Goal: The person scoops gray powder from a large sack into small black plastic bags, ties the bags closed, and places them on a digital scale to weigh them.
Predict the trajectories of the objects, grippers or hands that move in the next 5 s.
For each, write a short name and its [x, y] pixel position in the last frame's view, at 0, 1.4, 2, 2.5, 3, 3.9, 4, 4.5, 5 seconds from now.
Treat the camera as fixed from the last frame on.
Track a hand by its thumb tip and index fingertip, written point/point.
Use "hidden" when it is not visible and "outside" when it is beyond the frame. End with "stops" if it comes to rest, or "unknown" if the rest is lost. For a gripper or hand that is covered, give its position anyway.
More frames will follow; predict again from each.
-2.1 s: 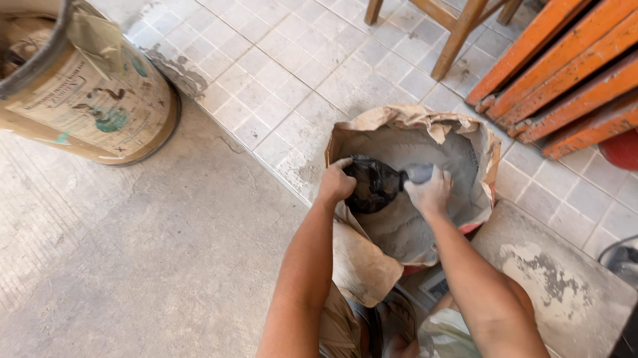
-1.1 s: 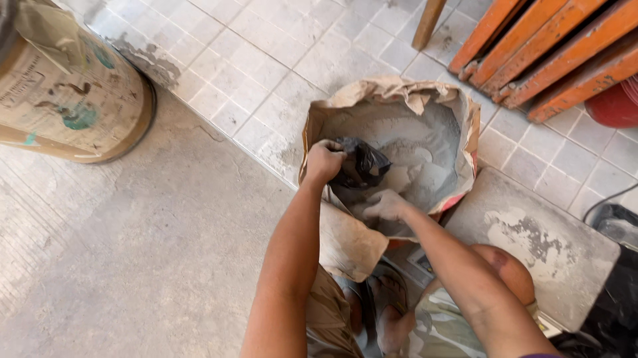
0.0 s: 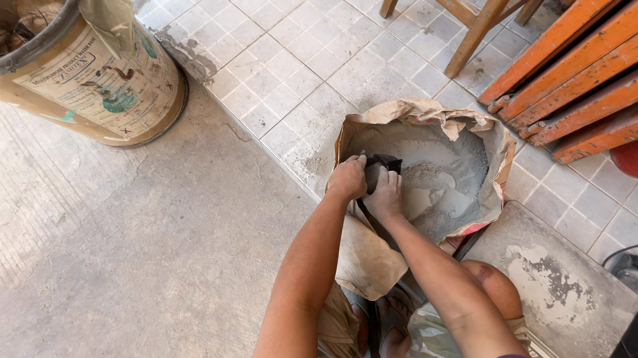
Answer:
small black plastic bag: [377, 179] [375, 181] [371, 184] [366, 184] [362, 188] [360, 189] [361, 191] [379, 185] [378, 189]
gray scoop cup: [374, 176] [407, 202] [384, 221] [400, 198] [391, 188] [382, 177] [382, 176] [409, 225] [413, 223]
left hand: [359, 179]/[364, 158] [352, 168]/[356, 144] [355, 170]/[367, 143] [346, 176]/[349, 181] [362, 165]/[359, 165] [360, 159]/[360, 163] [359, 159]/[360, 163] [360, 162]/[360, 166] [372, 170]/[373, 173]
right hand: [365, 189]/[383, 166] [392, 211]/[416, 194] [373, 226]/[381, 224] [405, 193]/[405, 193] [399, 181]/[395, 185] [378, 192]/[378, 174] [380, 191]/[384, 172] [403, 222]/[414, 210] [393, 181]/[396, 185]

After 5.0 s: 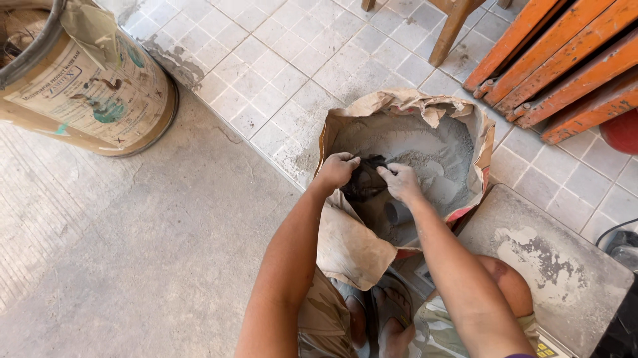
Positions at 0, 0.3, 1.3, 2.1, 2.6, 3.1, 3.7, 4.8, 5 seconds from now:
small black plastic bag: [365, 179] [362, 170] [373, 180] [359, 207] [366, 206] [366, 196] [365, 203] [366, 192] [364, 192]
gray scoop cup: [398, 212] [398, 212] [418, 172] [357, 158] [348, 168] [388, 159] [378, 180] [401, 184] [400, 182]
left hand: [357, 161]/[359, 164] [344, 147]/[347, 154] [359, 188]/[359, 191] [363, 207]/[359, 207] [361, 199]/[358, 202] [361, 162]/[363, 162] [372, 166]/[371, 159] [363, 165]/[364, 158] [365, 161]/[366, 153]
right hand: [379, 171]/[382, 175] [395, 172]/[394, 171] [412, 178]/[428, 165] [345, 166]/[365, 150] [339, 169]/[356, 158] [392, 159]/[400, 154] [358, 191]/[384, 176] [403, 172]/[417, 180] [364, 197]/[385, 196]

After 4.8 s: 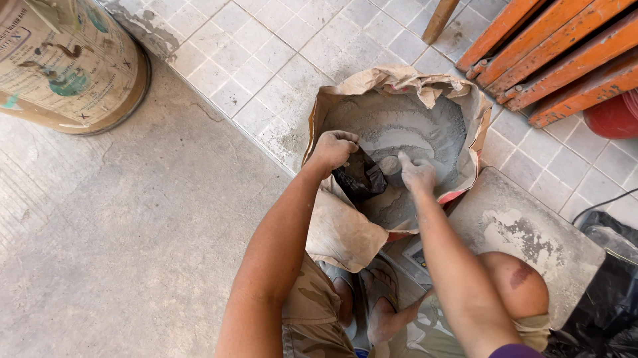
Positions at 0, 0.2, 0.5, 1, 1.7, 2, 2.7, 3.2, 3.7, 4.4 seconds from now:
small black plastic bag: [359, 176] [357, 177] [363, 172] [376, 170] [463, 171] [563, 204] [620, 263] [586, 262] [604, 270] [585, 260]
left hand: [356, 148]/[358, 140] [359, 144]/[360, 135] [358, 143]/[359, 132] [361, 134]/[361, 127] [463, 107]/[462, 104] [588, 129]/[586, 127] outside/[633, 210] [596, 230]/[576, 197] outside/[603, 209] [602, 223]/[584, 223]
right hand: [396, 156]/[410, 164] [357, 182]/[377, 180] [399, 152]/[396, 158] [401, 149]/[406, 149] [485, 154]/[487, 148] [615, 192]/[617, 186] outside [632, 273]/[637, 270] [635, 274]/outside [637, 261]/outside

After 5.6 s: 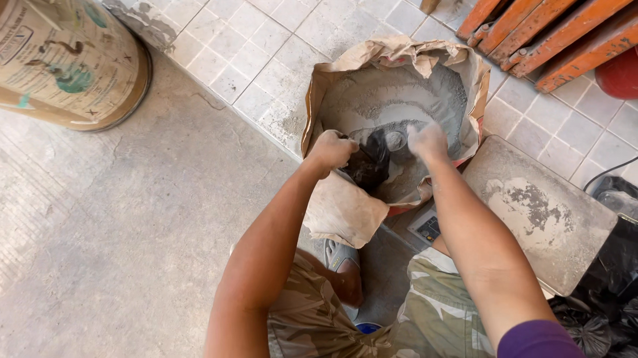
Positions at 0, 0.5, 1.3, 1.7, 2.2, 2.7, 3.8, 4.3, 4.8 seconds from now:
small black plastic bag: [367, 162] [370, 160] [369, 170] [355, 168] [362, 165] [367, 156] [420, 152] [595, 203] [586, 219]
gray scoop cup: [397, 142] [398, 152] [372, 144] [359, 139] [371, 138] [404, 141] [407, 164] stops
left hand: [357, 145]/[347, 147] [359, 140]/[355, 142] [357, 128]/[357, 132] [346, 118]/[348, 126] [348, 118]/[349, 127] [356, 111]/[355, 123] [414, 105]/[401, 104] [608, 136]/[588, 132] [574, 183]/[558, 170]
right hand: [405, 128]/[423, 131] [392, 151]/[401, 150] [367, 144]/[389, 130] [358, 159]/[367, 132] [377, 135]/[399, 126] [385, 133]/[399, 134] [445, 131]/[444, 133] outside [620, 219]/[615, 223]

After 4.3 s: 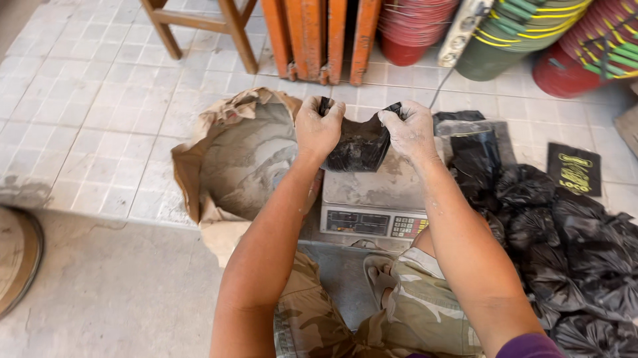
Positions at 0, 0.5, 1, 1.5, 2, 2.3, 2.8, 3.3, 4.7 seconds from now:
small black plastic bag: [357, 145] [395, 156] [397, 157] stops
left hand: [339, 104]/[332, 107] [373, 137]/[362, 134] [389, 139]/[364, 126] [387, 138]/[377, 140] [387, 144]/[382, 144] [401, 142]/[373, 134] [413, 123]/[365, 109] [416, 129]/[371, 79] [422, 152]/[385, 92]
right hand: [383, 114]/[382, 117] [422, 143]/[424, 147] [412, 142]/[431, 140] [423, 143]/[429, 143] [430, 138]/[434, 138] [416, 136]/[441, 131] [416, 126]/[460, 109] [451, 118]/[495, 96] [416, 133]/[468, 102]

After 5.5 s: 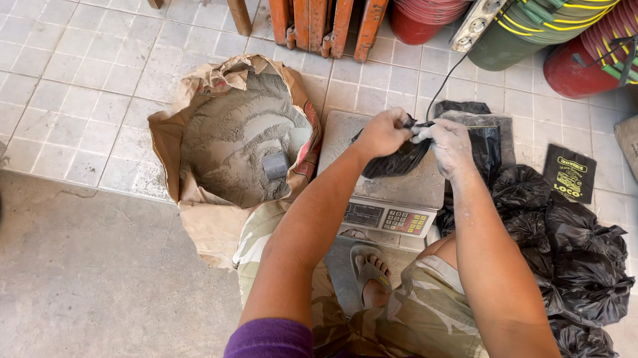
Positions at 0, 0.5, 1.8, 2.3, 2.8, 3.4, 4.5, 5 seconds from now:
small black plastic bag: [397, 154] [299, 123] [226, 176] [229, 177] [226, 189] [220, 187] [219, 186] [219, 175]
gray scoop cup: [275, 166] [275, 166] [270, 153] [238, 134] [222, 170] [220, 171] [219, 164] [259, 139]
left hand: [411, 133]/[409, 129] [277, 85]/[272, 91] [213, 169]/[210, 162] [219, 171]/[215, 162] [219, 179]/[215, 167] [207, 179]/[205, 166] [207, 182]/[203, 168] [211, 177]/[203, 161]
right hand: [421, 128]/[415, 122] [343, 87]/[339, 90] [272, 167]/[266, 151] [233, 153]/[239, 118] [224, 187]/[227, 160] [216, 189]/[224, 164] [219, 183]/[224, 155] [274, 148]/[252, 130]

